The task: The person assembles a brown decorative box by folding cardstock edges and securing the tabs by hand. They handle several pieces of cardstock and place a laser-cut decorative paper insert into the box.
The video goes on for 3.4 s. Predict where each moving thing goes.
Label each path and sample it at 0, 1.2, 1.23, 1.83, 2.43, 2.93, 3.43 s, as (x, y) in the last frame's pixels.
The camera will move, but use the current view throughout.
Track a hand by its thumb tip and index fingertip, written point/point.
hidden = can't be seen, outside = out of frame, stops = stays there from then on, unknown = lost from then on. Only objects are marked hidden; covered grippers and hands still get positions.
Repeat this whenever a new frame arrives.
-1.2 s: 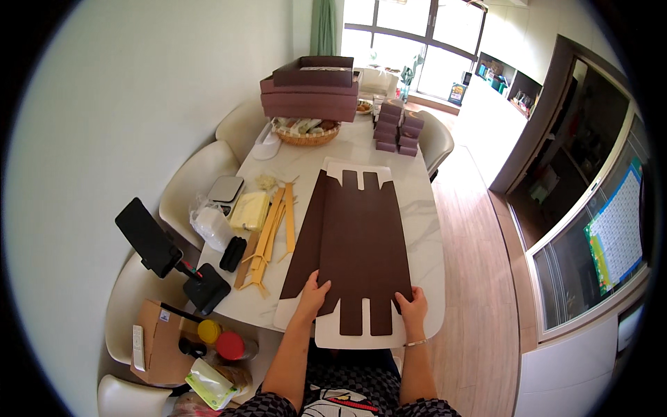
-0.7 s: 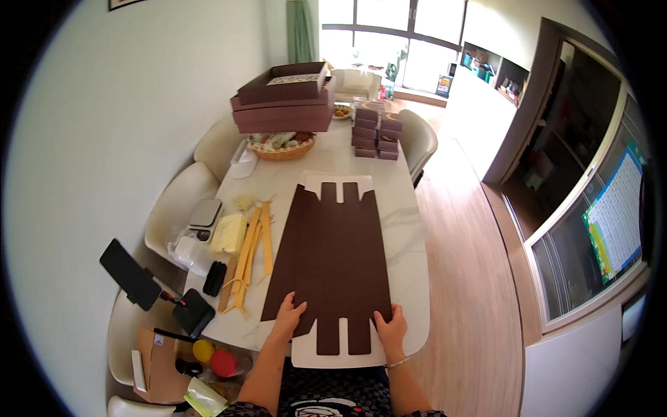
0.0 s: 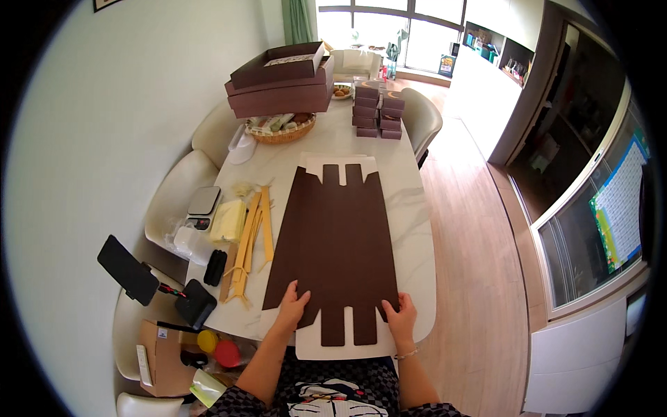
white laser-cut paper insert: (342, 352) (342, 352) (342, 352) (342, 352) (342, 352) (342, 352) (342, 247)
left hand: (309, 292)/(304, 280) (312, 281)/(309, 272) (312, 280)/(309, 272) (303, 271)/(310, 270) (350, 305)/(340, 278) (345, 299)/(348, 267) (278, 285)/(278, 268)
right hand: (384, 301)/(393, 294) (388, 292)/(397, 286) (388, 292)/(397, 287) (353, 318)/(366, 288) (352, 314)/(362, 290) (356, 307)/(357, 289) (443, 282)/(439, 269)

